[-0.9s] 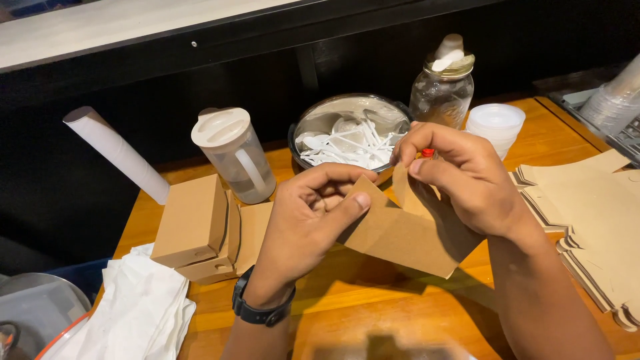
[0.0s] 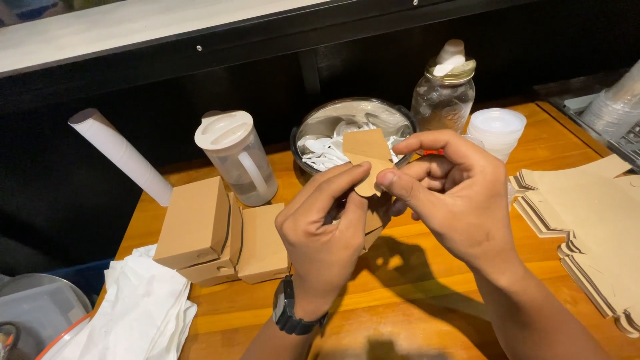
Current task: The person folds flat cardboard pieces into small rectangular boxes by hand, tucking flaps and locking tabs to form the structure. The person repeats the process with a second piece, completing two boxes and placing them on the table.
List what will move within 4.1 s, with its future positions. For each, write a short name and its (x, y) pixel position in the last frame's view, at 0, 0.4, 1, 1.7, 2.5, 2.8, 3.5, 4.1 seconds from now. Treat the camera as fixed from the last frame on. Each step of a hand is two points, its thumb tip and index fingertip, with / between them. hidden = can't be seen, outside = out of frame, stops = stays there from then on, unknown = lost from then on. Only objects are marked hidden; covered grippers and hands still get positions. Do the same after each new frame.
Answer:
partly folded brown cardboard box: (368, 185) (367, 159) (372, 180) (372, 190) (381, 198) (380, 199) (354, 188) (341, 171)
left hand: (351, 187)/(366, 167) (367, 181)/(322, 151) (372, 185)/(370, 186) (376, 186)/(371, 187) (376, 183)/(373, 166) (378, 185)/(374, 164) (331, 164)/(317, 153) (321, 162)/(315, 154)
right hand: (381, 175)/(395, 154) (393, 174)/(420, 135) (393, 165)/(430, 148) (396, 161)/(427, 152) (398, 163)/(435, 133) (396, 164)/(439, 135) (374, 205)/(368, 160) (369, 205)/(374, 203)

